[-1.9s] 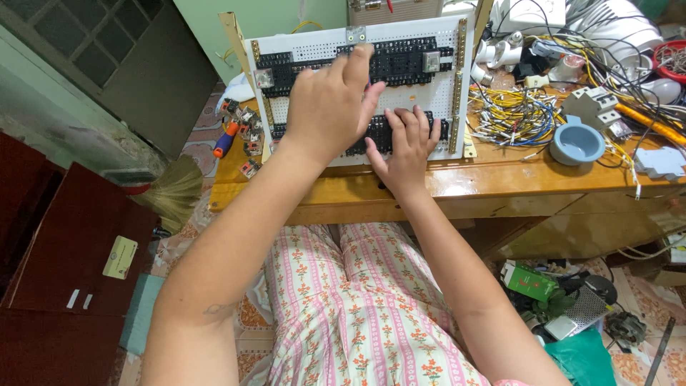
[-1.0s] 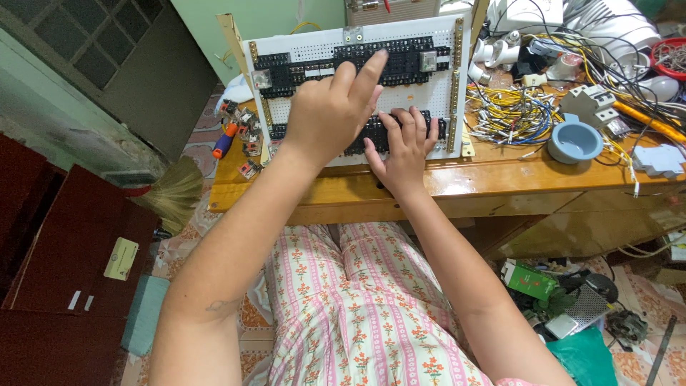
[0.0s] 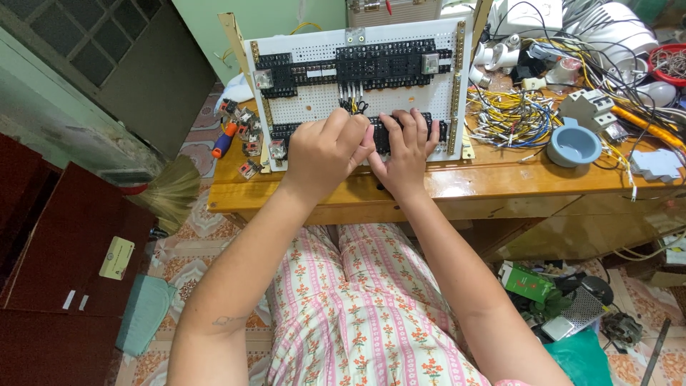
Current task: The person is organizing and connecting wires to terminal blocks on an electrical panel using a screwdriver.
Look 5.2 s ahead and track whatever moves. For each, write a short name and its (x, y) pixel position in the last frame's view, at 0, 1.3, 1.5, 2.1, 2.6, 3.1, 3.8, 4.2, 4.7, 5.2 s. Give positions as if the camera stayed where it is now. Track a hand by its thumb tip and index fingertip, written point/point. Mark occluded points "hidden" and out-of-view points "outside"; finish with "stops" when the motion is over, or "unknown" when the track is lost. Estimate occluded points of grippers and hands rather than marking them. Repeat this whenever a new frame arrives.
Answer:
blue and orange screwdriver: hidden (371, 125) (365, 123) (344, 115) (287, 250) (295, 250) (302, 253) stops
left hand: (367, 127)/(360, 130) (384, 138)/(382, 114) (382, 136)/(391, 100) (334, 122)/(325, 106) (298, 250)/(302, 251) (305, 247)/(309, 247) (312, 250)/(313, 247) (312, 252)/(314, 249) stops
right hand: (372, 144)/(381, 118) (382, 140)/(384, 118) (384, 138)/(386, 118) (369, 142)/(381, 118) (511, 131)/(509, 124) (484, 134)/(484, 119) (436, 101)/(434, 101) (372, 107)/(372, 108) stops

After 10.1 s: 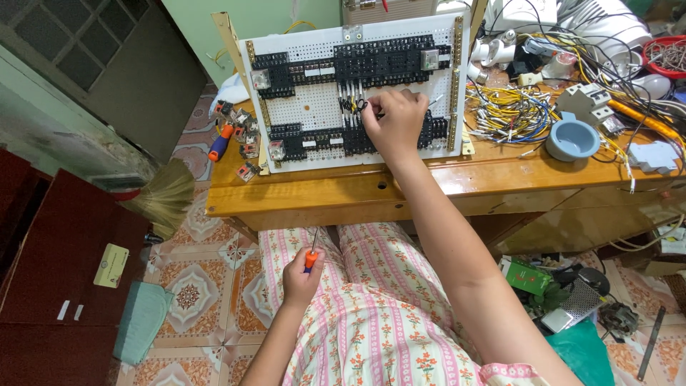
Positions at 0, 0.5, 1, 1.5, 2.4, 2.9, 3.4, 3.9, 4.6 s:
blue and orange screwdriver: (311, 258) (310, 258) (311, 250) (336, 125) hidden hidden hidden hidden hidden
left hand: (321, 256)/(320, 255) (321, 256)/(320, 255) (319, 261)/(310, 242) (328, 131)/(310, 114) (374, 89)/(394, 39) (369, 91)/(376, 33) (368, 90)/(385, 27) (369, 88)/(402, 35) (368, 83)/(401, 62)
right hand: (368, 104)/(368, 109) (368, 102)/(370, 109) (370, 98)/(368, 100) (370, 98)/(369, 101) (369, 97)/(370, 100) (368, 96)/(369, 99) (370, 95)/(369, 97) (373, 90)/(373, 102) (365, 100)/(372, 105)

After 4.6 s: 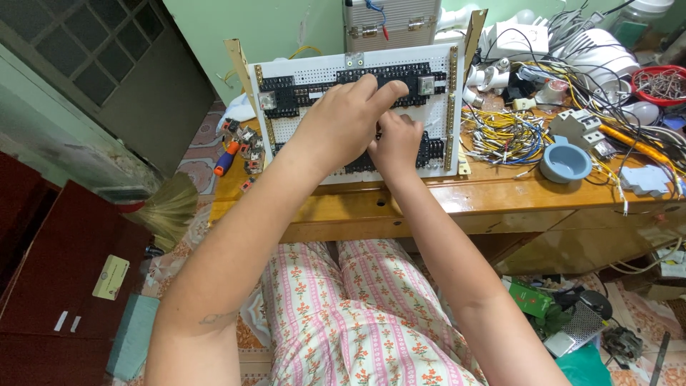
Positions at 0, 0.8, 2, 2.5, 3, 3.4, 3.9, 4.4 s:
blue and orange screwdriver: hidden (374, 128) (324, 125) (332, 124) (340, 129) (338, 128) (357, 130) (359, 124)
short black wire with white ends: (405, 131) (412, 138) (370, 120) (372, 129) (373, 120) (385, 127) (375, 127) (376, 125)
left hand: (369, 108)/(401, 90) (384, 127)/(379, 110) (290, 122)/(291, 125) (297, 124)/(298, 126) (307, 122)/(304, 121) (306, 125)/(303, 127) (351, 145)/(339, 137) (368, 127)/(372, 115)
right hand: (367, 122)/(373, 127) (376, 135)/(377, 130) (374, 109)/(363, 105) (375, 139)/(373, 137) (369, 105)/(377, 108) (393, 131)/(391, 131) (373, 133)/(379, 125) (378, 126)/(377, 123)

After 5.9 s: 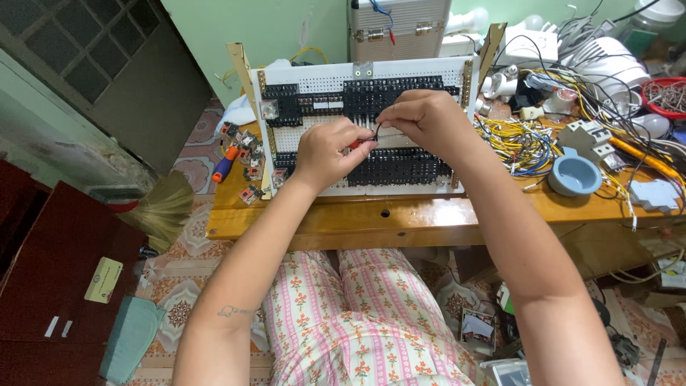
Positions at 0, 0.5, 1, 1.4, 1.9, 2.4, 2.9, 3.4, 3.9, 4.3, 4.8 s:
blue and orange screwdriver: (356, 143) (349, 138) (359, 132) (369, 131) (370, 130) (367, 131) (333, 146) (315, 152) (349, 182) (358, 176) (369, 162)
left hand: (372, 143)/(373, 136) (374, 134)/(381, 118) (375, 129)/(375, 124) (381, 129)/(380, 123) (380, 131)/(380, 124) (379, 131)/(378, 125) (340, 156)/(340, 139) (317, 154)/(323, 137) (346, 194)/(336, 190) (356, 185)/(353, 178) (370, 175)/(377, 163)
right hand: (381, 119)/(380, 117) (389, 134)/(384, 133) (373, 150)/(373, 138) (377, 142)/(374, 139) (378, 138)/(381, 138) (378, 142)/(380, 141) stops

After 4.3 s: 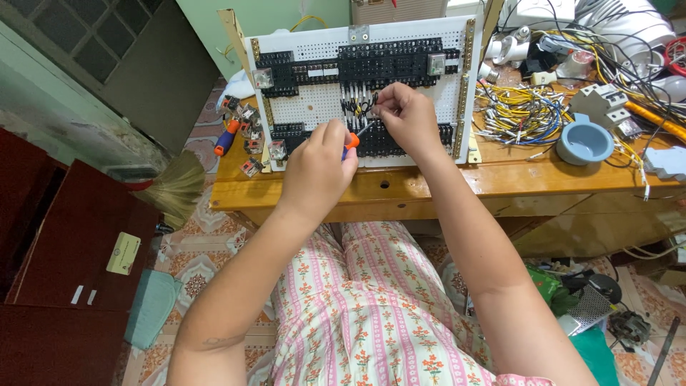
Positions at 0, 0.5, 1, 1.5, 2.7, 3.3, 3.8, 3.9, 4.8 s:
blue and orange screwdriver: (352, 140) (362, 126) (367, 120) hidden (370, 139) (378, 141) (390, 159) (386, 156) (380, 156)
left hand: (350, 150)/(346, 142) (363, 140)/(370, 126) (380, 130)/(385, 109) (372, 150)/(378, 115) (375, 148)/(363, 122) (379, 155)/(386, 136) (407, 161)/(401, 131) (408, 156)/(393, 131) (393, 158)/(412, 134)

